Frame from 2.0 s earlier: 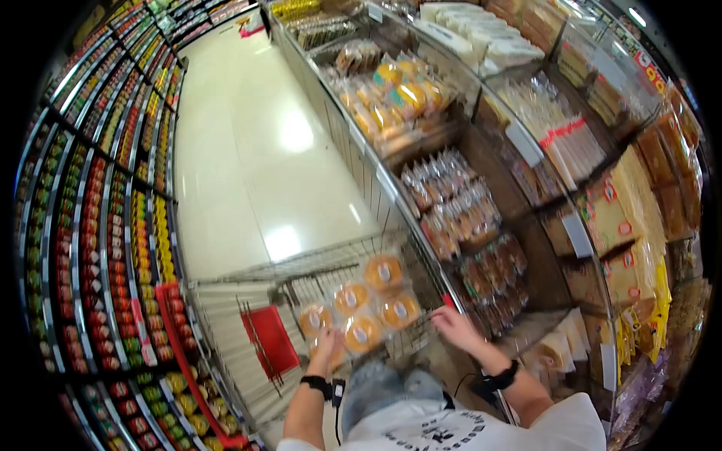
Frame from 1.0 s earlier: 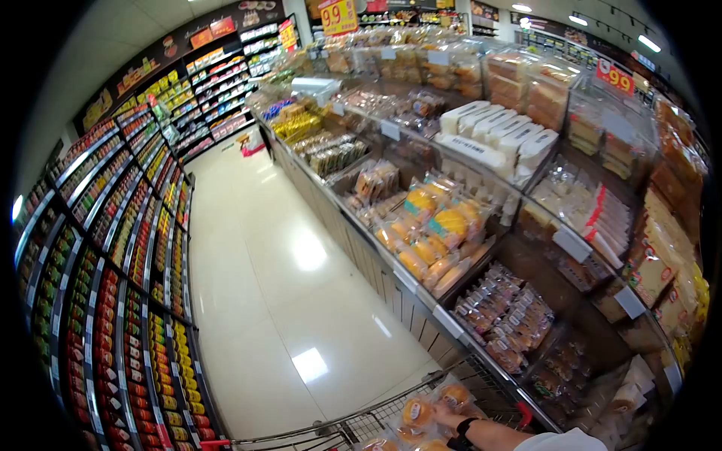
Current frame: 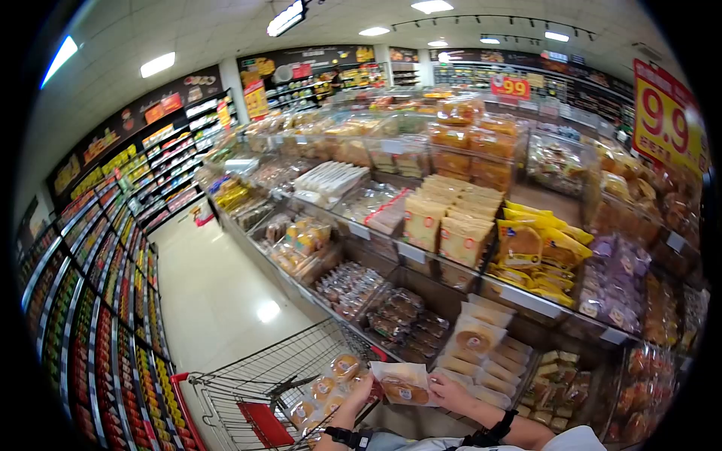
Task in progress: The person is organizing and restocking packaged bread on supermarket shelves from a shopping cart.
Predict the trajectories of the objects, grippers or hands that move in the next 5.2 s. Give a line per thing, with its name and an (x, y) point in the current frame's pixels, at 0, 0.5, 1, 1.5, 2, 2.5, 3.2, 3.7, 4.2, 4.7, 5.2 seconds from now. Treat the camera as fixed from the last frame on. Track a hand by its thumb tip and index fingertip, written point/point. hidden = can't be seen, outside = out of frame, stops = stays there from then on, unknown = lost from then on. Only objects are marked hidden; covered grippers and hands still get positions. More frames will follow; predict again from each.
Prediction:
round bread in clear wrapper: (403, 386) (406, 422) outside outside hidden hidden outside outside outside outside (475, 347)
left hand: (371, 371)/(382, 387) (381, 413)/(388, 434) outside outside unknown
right hand: (430, 396)/(434, 394) (444, 444)/(443, 441) outside outside unknown

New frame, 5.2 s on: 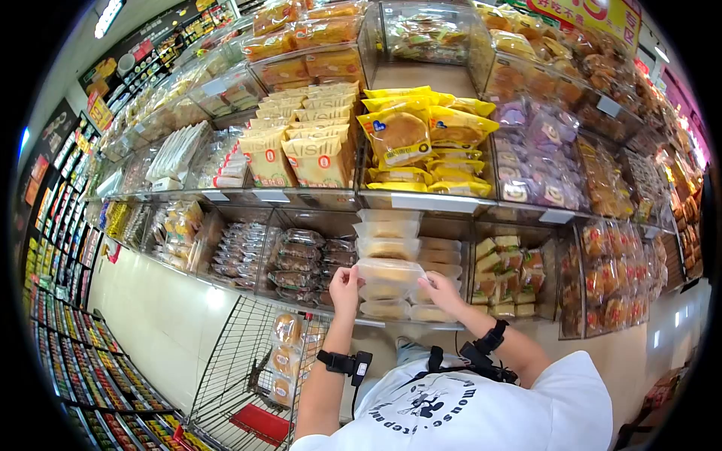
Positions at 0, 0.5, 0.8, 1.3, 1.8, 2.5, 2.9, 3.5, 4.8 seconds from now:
round bread in clear wrapper: (389, 273) (388, 254) (388, 257) (386, 267) stops
left hand: (355, 267)/(356, 275) (355, 248)/(356, 255) (355, 252)/(357, 256) (358, 294)/(352, 281) (350, 316)/(347, 305) (328, 333)/(328, 327) (324, 337)/(325, 332) (319, 355)/(320, 349) (277, 404)/(280, 403)
right hand: (420, 282)/(421, 284) (400, 294)/(399, 287) (384, 291)/(373, 276) (379, 298)/(368, 292) (447, 120)/(446, 101) (409, 121)/(406, 101) (400, 121)/(403, 105) (386, 151)/(389, 145) (298, 322)/(297, 321)

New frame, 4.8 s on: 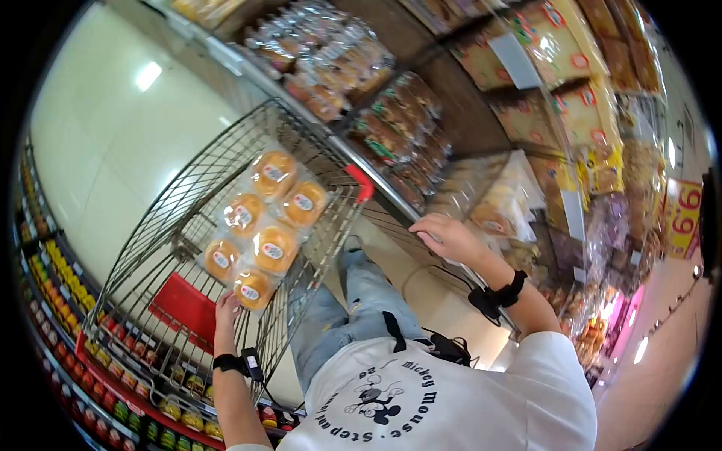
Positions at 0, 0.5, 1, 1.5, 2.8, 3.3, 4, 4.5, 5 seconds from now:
round bread in clear wrapper: (273, 248) (273, 248) (272, 251) (251, 251) (519, 274) (492, 232) (498, 228) (491, 225) (488, 233)
left hand: (233, 296)/(233, 291) (231, 278)/(232, 273) (238, 282)/(241, 277) (227, 269)/(230, 267) (536, 254)/(524, 258) (504, 216)/(497, 219) (515, 233)/(521, 213) (500, 240)/(530, 225) (436, 282)/(450, 255)
right hand: (424, 236)/(419, 231) (328, 213)/(325, 206) (266, 223)/(272, 211) (253, 237)/(258, 237) (544, 285)/(540, 285) (510, 261)/(510, 261) (501, 272)/(507, 257) (513, 247)/(530, 227) (499, 263)/(525, 237)

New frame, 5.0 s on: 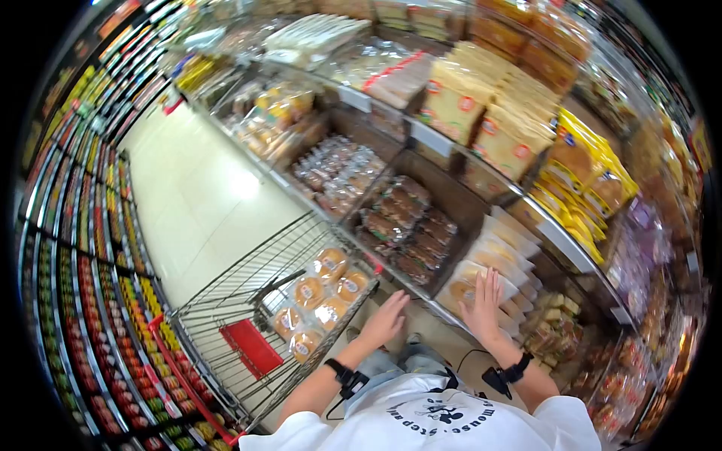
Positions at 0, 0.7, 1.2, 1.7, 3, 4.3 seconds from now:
round bread in clear wrapper: (305, 344) (305, 344) (299, 344) (302, 332) (480, 360) (469, 309)
left hand: (401, 320)/(406, 296) (284, 345)/(284, 343) (290, 343)/(288, 349) (285, 327)/(292, 331) (469, 334)/(467, 344) (462, 272)/(457, 276)
right hand: (463, 305)/(479, 275) (285, 322)/(293, 323) (297, 331)/(305, 331) (296, 320)/(299, 319) (501, 372)/(500, 368) (472, 323)/(474, 314)

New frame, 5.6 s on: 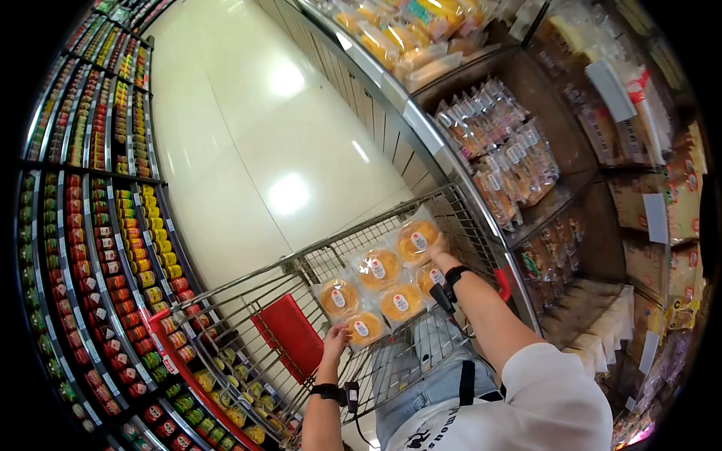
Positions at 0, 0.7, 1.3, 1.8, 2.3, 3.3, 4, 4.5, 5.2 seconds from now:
round bread in clear wrapper: (417, 240) (408, 249) outside outside outside (632, 359) (627, 349) (625, 352) (620, 347)
left hand: (343, 329)/(346, 327) (359, 312)/(362, 307) outside outside outside (633, 336)/(629, 336) (631, 329)/(627, 325) (630, 347)/(635, 338) (443, 390)/(447, 381)
right hand: (425, 245)/(440, 232) (425, 251)/(430, 255) outside outside outside (636, 372)/(633, 368) (629, 356)/(626, 355) (598, 355)/(599, 351) (606, 353)/(606, 349)

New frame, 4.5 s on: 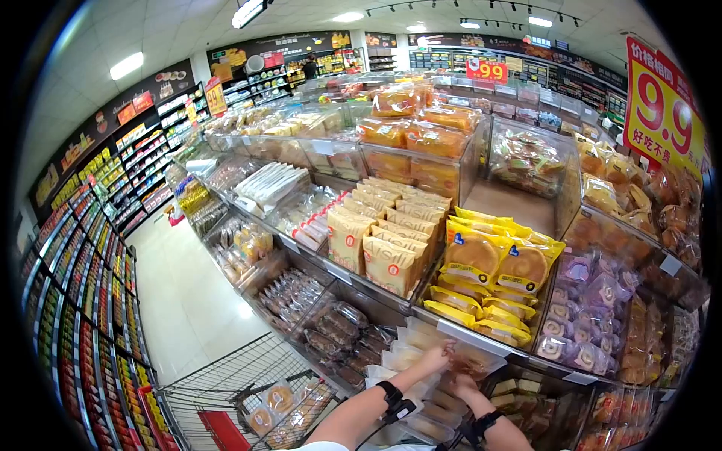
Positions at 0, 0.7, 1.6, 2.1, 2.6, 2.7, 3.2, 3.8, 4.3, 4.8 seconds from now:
round bread in clear wrapper: (309, 391) (309, 391) (306, 393) (333, 404) (337, 411) (331, 408) (280, 402) (222, 430) (285, 437) (477, 409)
left hand: (451, 352)/(455, 343) (271, 419)/(274, 415) (241, 423)/(245, 421) (257, 410)/(261, 411) (264, 394)/(268, 394) (260, 398)/(264, 398) (230, 386)/(231, 390) (164, 418)/(172, 418) (218, 423)/(226, 420) (457, 398)/(456, 399)
right hand: (451, 383)/(453, 380) (458, 375)/(463, 374) (275, 383)/(285, 377) (311, 378)/(318, 372) (319, 381)/(324, 382) (313, 378)/(317, 380) (275, 377)/(276, 378) (191, 412)/(199, 418) (279, 438)/(273, 445) (520, 421)/(509, 428)

